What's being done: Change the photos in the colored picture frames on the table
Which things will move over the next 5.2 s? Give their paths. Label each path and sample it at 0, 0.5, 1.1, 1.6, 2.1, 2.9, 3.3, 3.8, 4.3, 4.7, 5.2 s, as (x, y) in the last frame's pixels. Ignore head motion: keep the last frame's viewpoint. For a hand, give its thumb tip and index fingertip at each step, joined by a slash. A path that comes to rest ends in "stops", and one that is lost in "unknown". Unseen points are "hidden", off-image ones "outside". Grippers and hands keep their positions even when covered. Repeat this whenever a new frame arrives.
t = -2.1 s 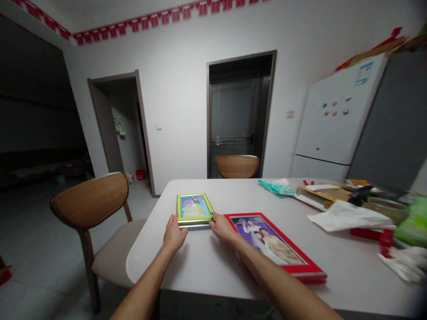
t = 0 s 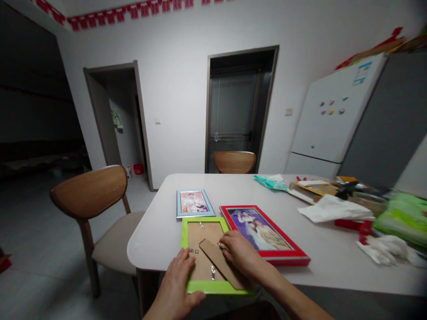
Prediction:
brown backing board with stand (green frame's): (208, 252) (207, 252) (203, 254) (202, 255) (202, 252) (203, 252) (200, 251) (165, 248) (155, 250) (143, 253) (143, 253)
photo of woman in green dress with cream paper back: hidden hidden hidden hidden hidden hidden hidden (209, 249) (206, 250) (208, 242) (181, 228)
left hand: (199, 297)/(196, 262) (198, 300)/(198, 285) (199, 298)/(199, 281) (199, 298)/(199, 277) (195, 294)/(197, 270) (192, 297)/(195, 272) (192, 282)/(189, 251) (150, 246)/(149, 240) (142, 252)/(139, 242) (206, 276)/(202, 251) (177, 249)/(177, 229)
right hand: (225, 247)/(222, 250) (193, 251)/(194, 254) (197, 233)/(196, 235) (199, 228)/(197, 229) (214, 277)/(207, 275) (213, 259)/(206, 243) (213, 253)/(208, 244) (214, 239)/(212, 235) (224, 239)/(218, 231) (223, 227)/(222, 211) (222, 232)/(218, 214)

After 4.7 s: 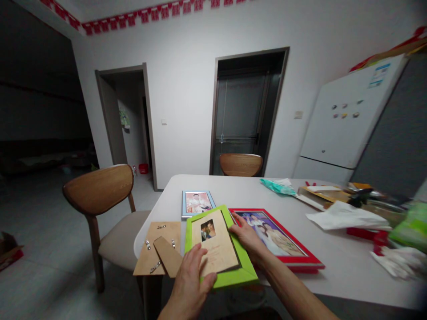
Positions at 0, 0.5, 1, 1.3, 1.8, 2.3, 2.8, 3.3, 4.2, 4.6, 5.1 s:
green picture frame: (216, 248) (214, 252) (212, 258) (213, 259) (211, 257) (212, 256) (212, 256) (212, 256) (212, 256) (211, 256) (218, 262)
photo of woman in green dress with cream paper back: (214, 243) (188, 228) (180, 252) (181, 252) (182, 247) (171, 230) (183, 242) (174, 217) (211, 248) (212, 243) (216, 248)
left hand: (211, 276)/(208, 251) (184, 248)/(184, 229) (163, 267)/(158, 252) (174, 281)/(177, 257) (172, 272)/(183, 256) (162, 240)/(167, 230) (185, 261)/(186, 251) (150, 220)/(153, 219) (198, 278)/(195, 255) (194, 273)/(188, 250) (204, 293)/(191, 250)
right hand: (229, 228)/(229, 212) (228, 234)/(224, 216) (230, 246)/(224, 235) (229, 248)/(225, 239) (226, 249)/(222, 236) (211, 250)/(203, 238) (201, 253)/(191, 236) (196, 246)/(191, 242) (220, 232)/(215, 224) (220, 229)/(215, 225) (224, 234)/(217, 228)

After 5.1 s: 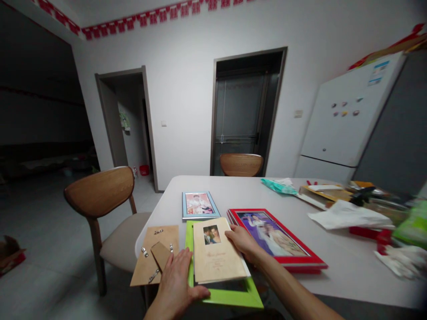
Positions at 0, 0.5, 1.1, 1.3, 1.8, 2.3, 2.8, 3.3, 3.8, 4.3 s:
green picture frame: (219, 264) (219, 260) (214, 259) (214, 259) (214, 259) (212, 255) (209, 253) (207, 254) stops
brown backing board with stand (green frame's): (157, 254) (157, 254) (161, 254) (161, 252) (203, 256) (212, 252) (206, 248) stops
left hand: (205, 296)/(191, 252) (208, 292)/(196, 255) (175, 290)/(173, 260) (148, 278)/(157, 257) (193, 281)/(201, 263) (225, 310)/(218, 270) (204, 295)/(205, 283) (201, 292)/(198, 286) (198, 292)/(197, 283) (196, 290)/(198, 266)
right hand: (224, 235)/(217, 229) (222, 235)/(216, 232) (221, 238)/(225, 237) (203, 249)/(200, 243) (218, 241)/(209, 236) (224, 258)/(221, 253) (201, 258)/(198, 258) (194, 252)/(190, 253) (206, 252)/(197, 251) (214, 283)/(206, 283)

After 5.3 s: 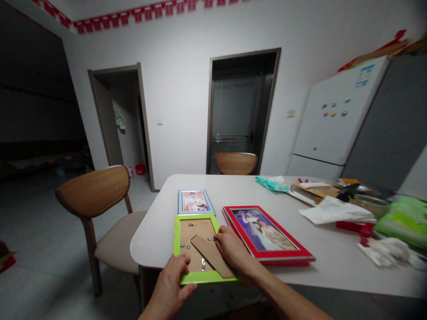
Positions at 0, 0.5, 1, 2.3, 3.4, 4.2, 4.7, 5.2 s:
green picture frame: (202, 248) (202, 249) (205, 252) (206, 254) (204, 254) (207, 260) (212, 231) (257, 223)
brown backing board with stand (green frame's): (201, 246) (201, 246) (204, 249) (205, 250) (203, 251) (207, 256) (210, 229) hidden
left hand: (191, 287)/(192, 273) (191, 288)/(193, 273) (193, 292)/(195, 274) (195, 294)/(195, 267) (195, 296)/(195, 274) (198, 307)/(200, 278) (211, 263)/(213, 253) (243, 236)/(224, 219)
right hand: (215, 239)/(215, 246) (218, 239)/(214, 242) (221, 243)/(218, 245) (222, 240)/(218, 242) (202, 233)/(200, 234) (202, 218)/(204, 224) (231, 226)/(227, 221) (273, 218)/(267, 208)

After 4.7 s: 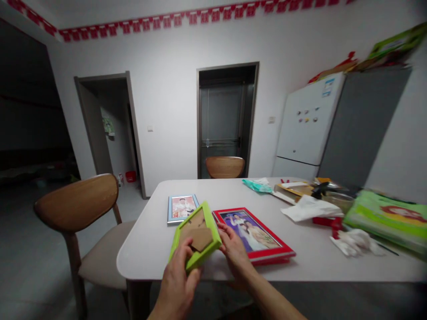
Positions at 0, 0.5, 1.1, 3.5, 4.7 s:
green picture frame: (196, 237) (235, 226) (251, 231) (238, 219) (238, 219)
photo of woman in green dress with cream paper back: hidden (235, 222) (250, 228) (238, 217) (238, 217)
light blue picture frame: (182, 209) (182, 209) (182, 209) hidden (187, 250)
left hand: (196, 270)/(198, 259) (224, 239)/(208, 224) (245, 264)/(233, 236) unknown
right hand: (216, 230)/(213, 225) (255, 220)/(250, 211) (272, 229)/(265, 221) (226, 248)/(223, 229) (187, 269)/(183, 270)

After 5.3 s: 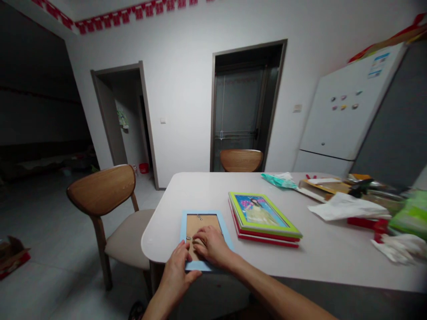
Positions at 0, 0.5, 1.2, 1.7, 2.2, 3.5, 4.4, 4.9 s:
light blue picture frame: (206, 239) (205, 241) (204, 244) (204, 239) (209, 252) (210, 233) (211, 242) (213, 242)
brown backing board with stand (blue frame's): (204, 236) (202, 238) (201, 241) (200, 236) (201, 226) (152, 239) stops
pink portrait photo with cream paper back: hidden hidden hidden hidden hidden (201, 219) (182, 239) (184, 236)
left hand: (195, 272)/(193, 263) (193, 274)/(191, 264) (192, 278)/(191, 266) (193, 272)/(191, 260) (190, 245)/(186, 231) (206, 241)/(210, 227) (167, 256)/(163, 246) (176, 268)/(184, 243)
right hand: (196, 245)/(193, 240) (202, 229)/(198, 226) (204, 222)/(202, 225) (206, 231)/(204, 223) (208, 236)/(203, 229) (224, 231)/(225, 213) (232, 246)/(230, 236) (196, 239)/(193, 228)

